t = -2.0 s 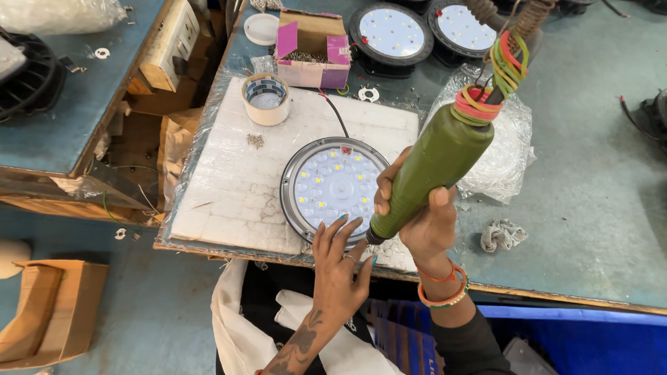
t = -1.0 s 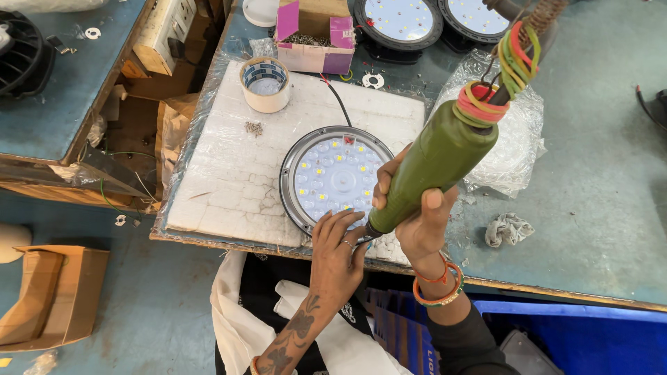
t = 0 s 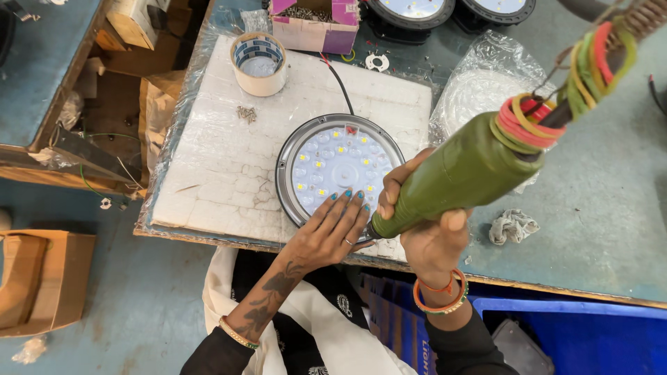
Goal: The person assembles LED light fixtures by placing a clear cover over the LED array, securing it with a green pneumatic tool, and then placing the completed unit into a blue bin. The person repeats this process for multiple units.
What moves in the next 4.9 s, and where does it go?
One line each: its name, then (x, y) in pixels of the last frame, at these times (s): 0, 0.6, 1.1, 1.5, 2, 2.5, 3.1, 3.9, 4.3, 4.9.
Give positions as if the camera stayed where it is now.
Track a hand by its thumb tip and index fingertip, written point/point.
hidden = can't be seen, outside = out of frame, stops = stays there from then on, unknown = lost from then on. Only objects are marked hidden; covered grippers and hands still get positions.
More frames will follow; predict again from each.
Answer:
green powered screwdriver: (459, 174) (474, 197) (490, 207) (507, 145) (515, 161) (512, 151) (408, 163) (391, 155) (372, 153) (366, 159)
left hand: (365, 234)/(363, 206) (366, 236)/(361, 204) (367, 236)/(363, 204) (346, 240)/(346, 210) (238, 116)/(235, 108) (283, 201)/(281, 188) (314, 242)/(316, 232) (312, 244)/(301, 218) (311, 249)/(283, 212) (308, 250)/(296, 210)
right hand: (459, 214)/(417, 167) (478, 222)/(426, 187) (485, 220)/(437, 191) (540, 182)/(462, 144) (546, 195)/(466, 142) (547, 196)/(450, 144) (436, 211)/(359, 152) (409, 202)/(349, 147) (381, 194)/(338, 146) (376, 199)/(334, 148)

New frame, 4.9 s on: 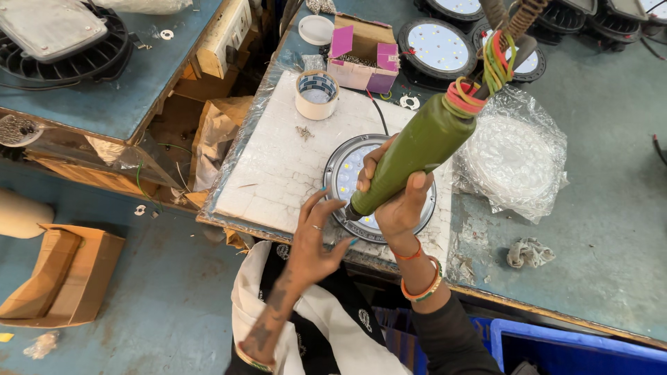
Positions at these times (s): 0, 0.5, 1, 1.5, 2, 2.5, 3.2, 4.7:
green powered screwdriver: (415, 152) (413, 155) (413, 169) (425, 189) (410, 178) (413, 162) (414, 180) (587, 158)
left hand: (346, 239)/(342, 201) (339, 220)/(368, 183) (339, 224)/(372, 179) (339, 225)/(372, 178) (342, 221)/(366, 182) (345, 220)/(371, 177) (345, 217)/(373, 175) (392, 256)/(411, 197)
right hand: (423, 178)/(388, 146) (421, 181)/(385, 151) (418, 189)/(384, 165) (426, 203)/(390, 175) (406, 202)/(382, 170) (418, 191)/(390, 161) (415, 201)/(389, 167) (598, 179)/(544, 154)

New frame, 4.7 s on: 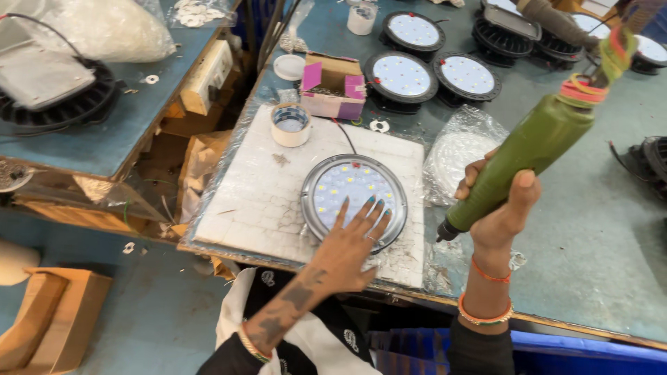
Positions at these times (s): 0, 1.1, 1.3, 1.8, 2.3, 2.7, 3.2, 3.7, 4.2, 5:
green powered screwdriver: (518, 161) (481, 141) (486, 137) (503, 144) (494, 153) (483, 158) (473, 158) (454, 146) (416, 150) (413, 157)
round LED light fixture: (353, 202) (323, 214) (324, 210) (339, 197) (349, 192) stops
left hand: (367, 270)/(379, 211) (344, 264)/(353, 240) (360, 258)/(353, 222) (350, 254)/(359, 219) (343, 249)/(345, 210) (287, 199)/(290, 182) (274, 158)/(272, 154) (299, 208)/(298, 196) (338, 246)/(334, 225) (341, 248)/(337, 222)
right hand: (526, 179)/(486, 162) (494, 160)/(468, 133) (495, 158)/(470, 135) (507, 172)/(472, 152) (504, 175)/(463, 156) (495, 180)/(455, 159) (487, 176)/(449, 157) (474, 170)/(423, 150) (436, 170)/(388, 145) (428, 178)/(387, 153)

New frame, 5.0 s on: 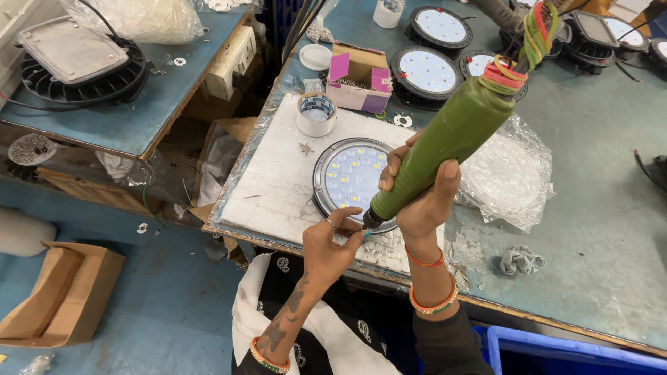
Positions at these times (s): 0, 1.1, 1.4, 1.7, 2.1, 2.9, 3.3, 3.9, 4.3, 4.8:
green powered screwdriver: (443, 146) (423, 155) (421, 155) (419, 158) (431, 172) (425, 175) (425, 163) (427, 173) (442, 197) (443, 189)
left hand: (361, 233)/(359, 208) (361, 246)/(342, 205) (358, 238)/(355, 197) (354, 235)/(367, 198) (356, 232)/(362, 196) (358, 235)/(361, 199) stops
right hand: (458, 166)/(416, 141) (427, 175)/(400, 149) (424, 177)/(398, 152) (422, 179)/(395, 155) (433, 189)/(402, 170) (431, 192)/(397, 173) (435, 184)/(397, 161) (428, 185)/(400, 175) (445, 206)/(409, 188) (444, 210)/(410, 186)

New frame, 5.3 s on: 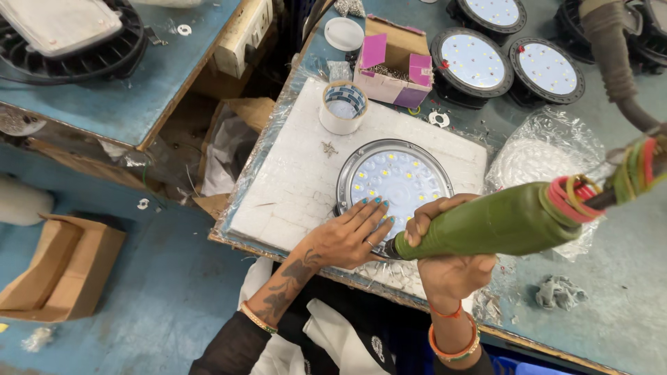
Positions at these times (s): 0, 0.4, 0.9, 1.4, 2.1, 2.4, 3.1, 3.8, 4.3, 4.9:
green powered screwdriver: (488, 222) (457, 207) (480, 186) (589, 195) (605, 218) (616, 220) (602, 219) (608, 224) (594, 199) (551, 198)
left hand: (383, 257)/(387, 217) (383, 255)/(383, 224) (384, 255)/(392, 218) (384, 253)/(395, 243) (376, 207)/(329, 177) (372, 193)/(347, 153) (322, 154)/(327, 148) (322, 169)/(320, 168) (361, 232)/(363, 220) (391, 260)/(394, 252)
right hand: (489, 247)/(447, 211) (463, 242)/(427, 201) (490, 222)/(440, 186) (614, 225)/(544, 180) (638, 251)/(566, 200) (649, 252)/(577, 199) (632, 250)/(564, 200) (644, 254)/(566, 204) (647, 234)/(540, 183) (592, 230)/(498, 180)

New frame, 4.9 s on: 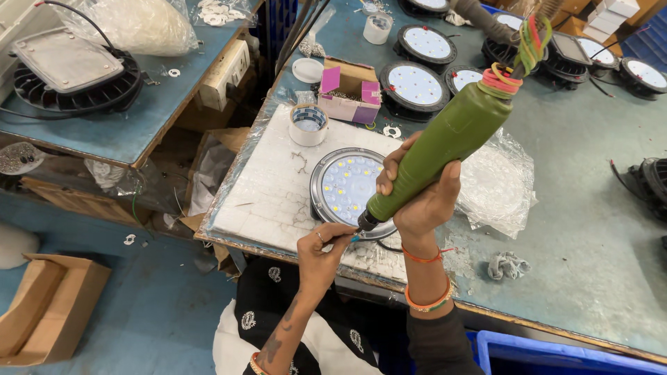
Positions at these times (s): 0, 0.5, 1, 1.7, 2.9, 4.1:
green powered screwdriver: (440, 151) (437, 156) (427, 171) (418, 169) (435, 191) (429, 170)
left hand: (351, 236)/(353, 228) (357, 240)/(350, 216) (363, 253)/(350, 212) (364, 245)/(365, 220) (368, 248)/(367, 201) (371, 244)/(369, 200)
right hand: (462, 165)/(409, 147) (453, 175)/(408, 154) (436, 189)/(405, 164) (426, 187)/(395, 165) (433, 201)/(406, 186) (439, 190)/(409, 167)

